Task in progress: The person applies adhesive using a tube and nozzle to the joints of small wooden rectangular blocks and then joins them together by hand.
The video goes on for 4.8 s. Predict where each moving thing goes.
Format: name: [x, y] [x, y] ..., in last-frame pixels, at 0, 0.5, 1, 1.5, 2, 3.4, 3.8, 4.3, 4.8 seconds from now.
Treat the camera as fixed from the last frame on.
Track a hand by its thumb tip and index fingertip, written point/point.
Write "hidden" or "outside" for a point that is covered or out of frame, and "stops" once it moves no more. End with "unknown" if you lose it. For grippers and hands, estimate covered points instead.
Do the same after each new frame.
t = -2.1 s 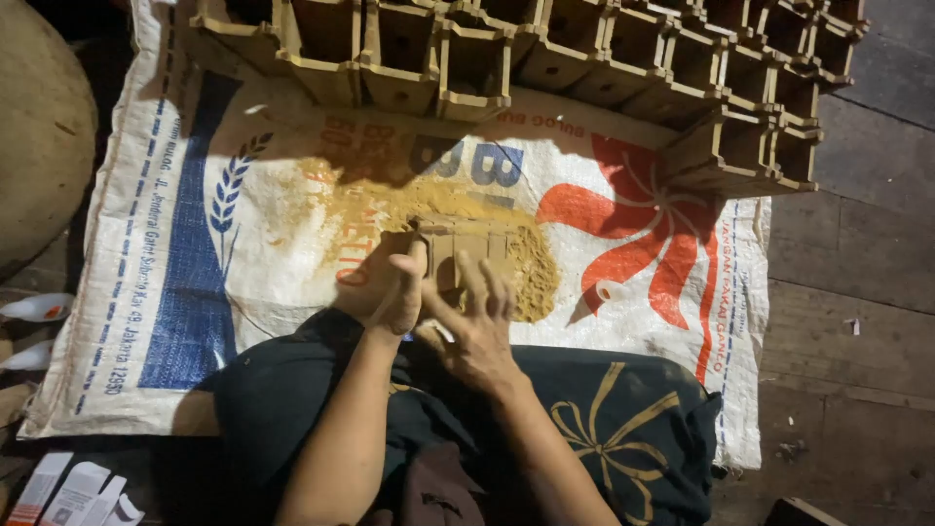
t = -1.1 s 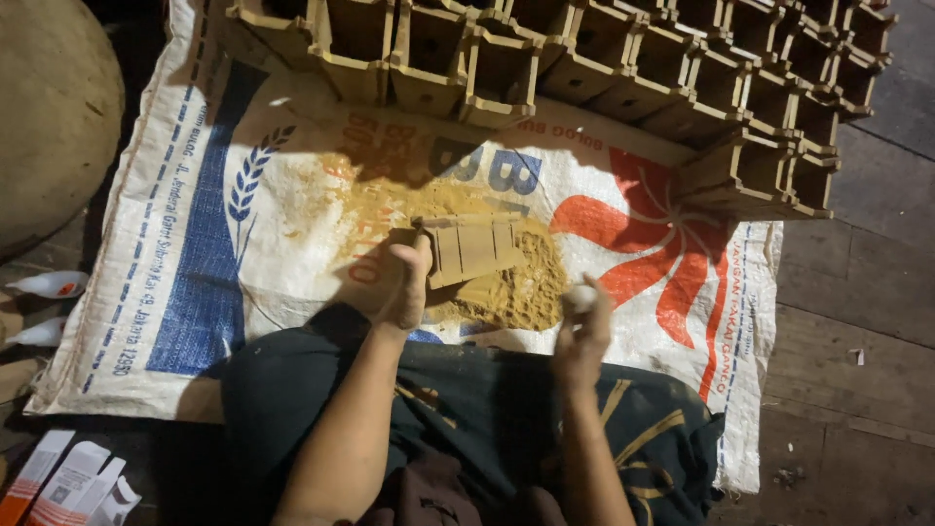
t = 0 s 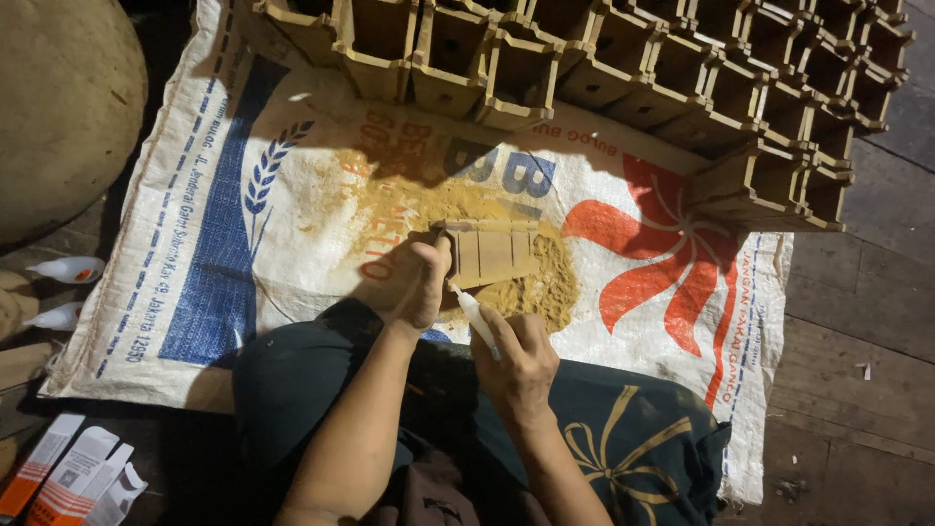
white glue bottle with nozzle: [478, 317] [473, 316] [472, 316] [482, 316] [492, 313] [508, 310] [516, 308] [525, 307] [533, 307]
left hand: [384, 263]/[422, 223] [458, 259]/[480, 240] [438, 251]/[475, 242] [400, 276]/[422, 235] [412, 284]/[432, 239] [400, 285]/[443, 219] [390, 291]/[428, 227] [396, 285]/[414, 236] [394, 282]/[415, 233]
right hand: [481, 325]/[484, 312] [478, 325]/[479, 311] [478, 327]/[478, 314] [486, 326]/[487, 313] [495, 319]/[497, 308] [511, 313]/[515, 306] [517, 312]/[521, 305] [525, 313]/[531, 302] [534, 312]/[539, 302]

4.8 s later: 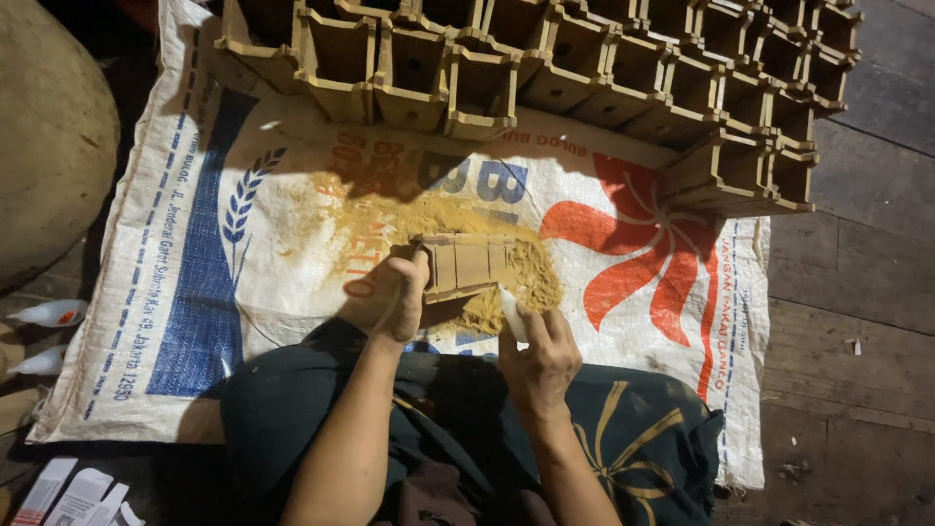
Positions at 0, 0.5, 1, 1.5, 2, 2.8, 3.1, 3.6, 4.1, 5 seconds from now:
small wooden box: [462, 264] [462, 265] [464, 267] [468, 277] [472, 285] [483, 284] stops
white glue bottle with nozzle: [513, 314] [521, 313] [542, 305] [521, 299] [492, 296] [499, 297] [507, 298] [504, 299] [516, 300] [534, 302]
left hand: [376, 301]/[393, 251] [371, 302]/[392, 250] [360, 301]/[386, 253] [409, 277]/[441, 266] [419, 290]/[450, 264] [443, 258]/[479, 242] [438, 261]/[474, 246] [442, 257]/[475, 242] [429, 260]/[466, 239] [450, 273]/[471, 249]
right hand: [514, 319]/[517, 309] [519, 319]/[525, 309] [537, 311]/[548, 300] [520, 305]/[529, 294] [489, 303]/[497, 291] [499, 303]/[507, 291] [504, 305]/[514, 292] [500, 306]/[509, 294] [513, 306]/[523, 295] [527, 312]/[542, 296]

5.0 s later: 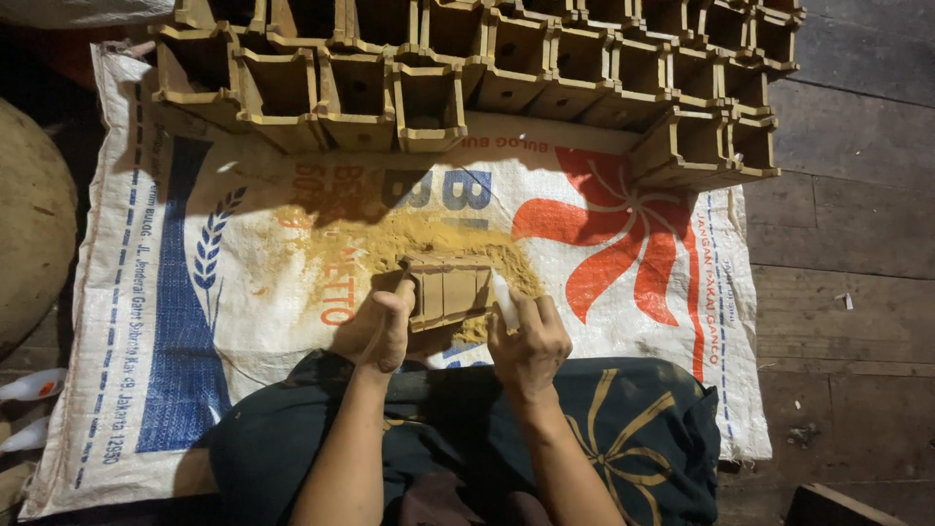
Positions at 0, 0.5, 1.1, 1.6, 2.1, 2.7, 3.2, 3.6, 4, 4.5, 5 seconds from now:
small wooden box: [447, 291] [448, 291] [446, 290] [410, 284] [302, 267] [496, 329] [480, 321] [467, 329] [453, 331] [435, 320] [426, 311]
white glue bottle with nozzle: [504, 300] [517, 299] [501, 291] [589, 298] stops
left hand: [411, 283]/[435, 255] [397, 292]/[419, 257] [390, 278]/[429, 247] [405, 306]/[389, 284] [329, 290]/[294, 262] [492, 390]/[482, 372] [370, 338]/[415, 318] [455, 367]/[438, 324] [450, 368]/[430, 324] [412, 356]/[401, 330] [418, 344]/[404, 317]
right hand: [500, 309]/[512, 292] [511, 307]/[524, 296] [497, 304]/[512, 295] [583, 292]/[607, 294] [657, 327]/[705, 282] [530, 311]/[513, 298] [524, 371]/[577, 275] [526, 360]/[570, 276] [525, 342]/[541, 286] [525, 320]/[524, 311] [505, 326]/[498, 329]

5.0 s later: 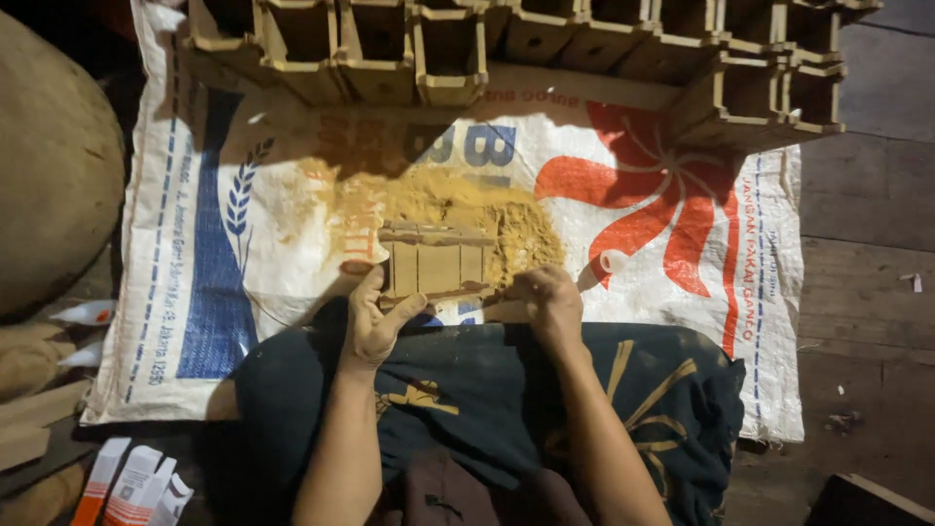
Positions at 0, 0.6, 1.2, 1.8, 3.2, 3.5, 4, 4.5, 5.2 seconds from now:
small wooden box: [435, 263] [447, 264] [451, 266] [454, 267] [456, 266] [452, 266] stops
white glue bottle with nozzle: [611, 262] [611, 262] [611, 262] [611, 262] [611, 262] [611, 262] [563, 303] [527, 305] [519, 311]
left hand: [426, 294]/[414, 268] [438, 294]/[428, 271] [444, 298]/[435, 269] [438, 303]/[430, 271] [427, 301]/[419, 282] [443, 296]/[434, 273] [438, 294]/[431, 275] [433, 291]/[422, 274] [427, 296]/[415, 280]
right hand: [520, 286]/[511, 289] [496, 292]/[498, 285] [496, 293]/[508, 279] [501, 298]/[512, 279] [595, 279]/[626, 286] [602, 254]/[614, 262] [548, 312]/[574, 293] [527, 311]/[534, 298] [521, 313]/[521, 299]

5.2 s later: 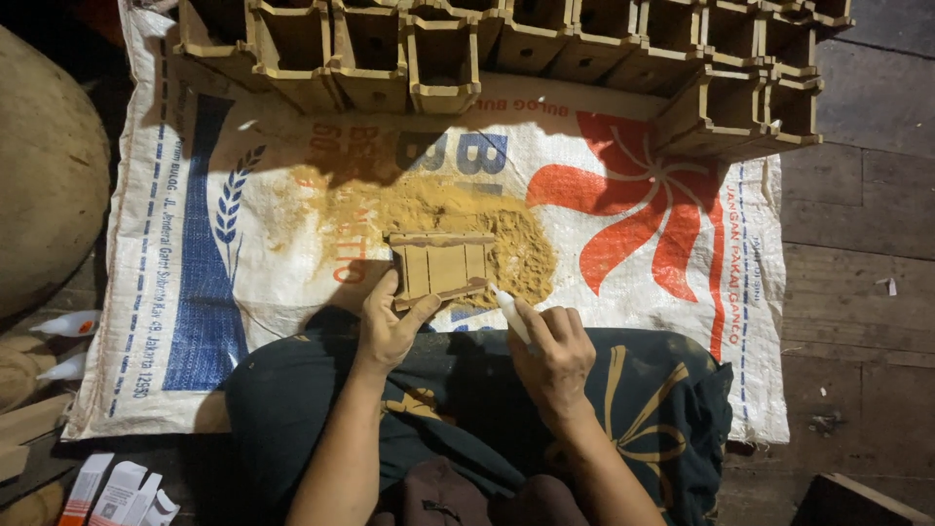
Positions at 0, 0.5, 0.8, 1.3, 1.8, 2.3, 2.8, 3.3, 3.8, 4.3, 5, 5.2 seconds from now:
small wooden box: [443, 267] [443, 269] [443, 268] [442, 267] [354, 241] [346, 222] [338, 222] [373, 237] [381, 243] [466, 317] [464, 327] [462, 326]
white glue bottle with nozzle: [514, 316] [511, 316] [512, 317] [519, 312] [598, 277] [590, 283] stops
left hand: [422, 302]/[410, 286] [424, 304]/[411, 287] [424, 304]/[411, 290] [423, 303]/[411, 287] [390, 279]/[373, 251] [387, 267]/[366, 224] [290, 205]/[275, 168] [378, 280]/[346, 183] [394, 296]/[354, 201] [457, 359]/[446, 272] [457, 367]/[449, 279] [456, 371]/[448, 282]
right hand: [517, 318]/[517, 304] [515, 320]/[514, 307] [515, 320]/[513, 308] [523, 317]/[526, 309] [593, 287]/[610, 274] [579, 287]/[629, 270] [507, 291]/[509, 280] [483, 301]/[489, 301] [504, 280]/[509, 278] [512, 293]/[512, 283] [499, 303]/[505, 290] [493, 307]/[504, 278]

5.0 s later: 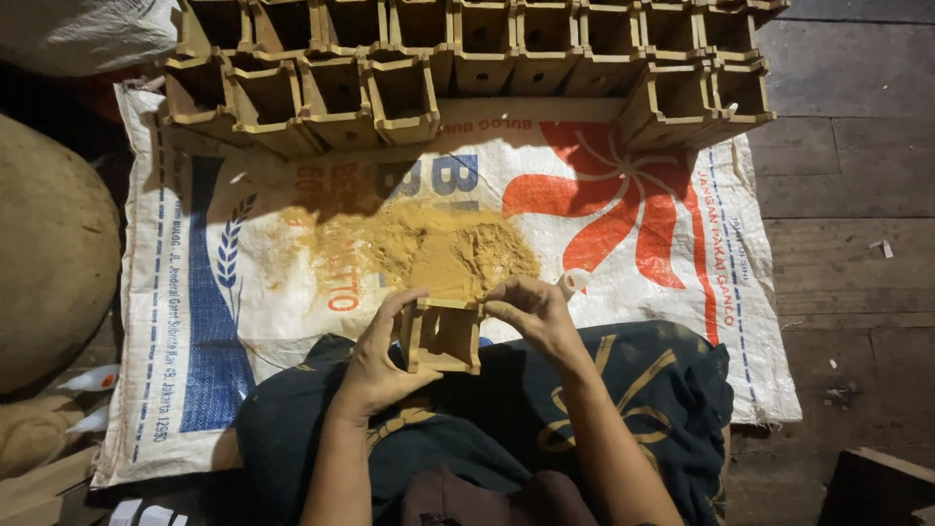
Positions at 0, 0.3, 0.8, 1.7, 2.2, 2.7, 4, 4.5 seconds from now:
small wooden box: [443, 335] [442, 334] [443, 332] [448, 285] [428, 278] [431, 263] [441, 268] [442, 267]
left hand: [442, 374]/[423, 291] [442, 379]/[423, 294] [445, 372]/[419, 279] [456, 316]/[419, 248] [451, 309]/[420, 257] [443, 290]/[403, 233] [451, 282]/[422, 243] [453, 287]/[408, 243]
right hand: [474, 308]/[479, 296] [471, 313]/[480, 285] [472, 310]/[482, 284] [518, 278]/[514, 273] [427, 270]/[427, 271] [471, 272]/[471, 262] [436, 258]/[415, 252] [445, 266]/[434, 282]

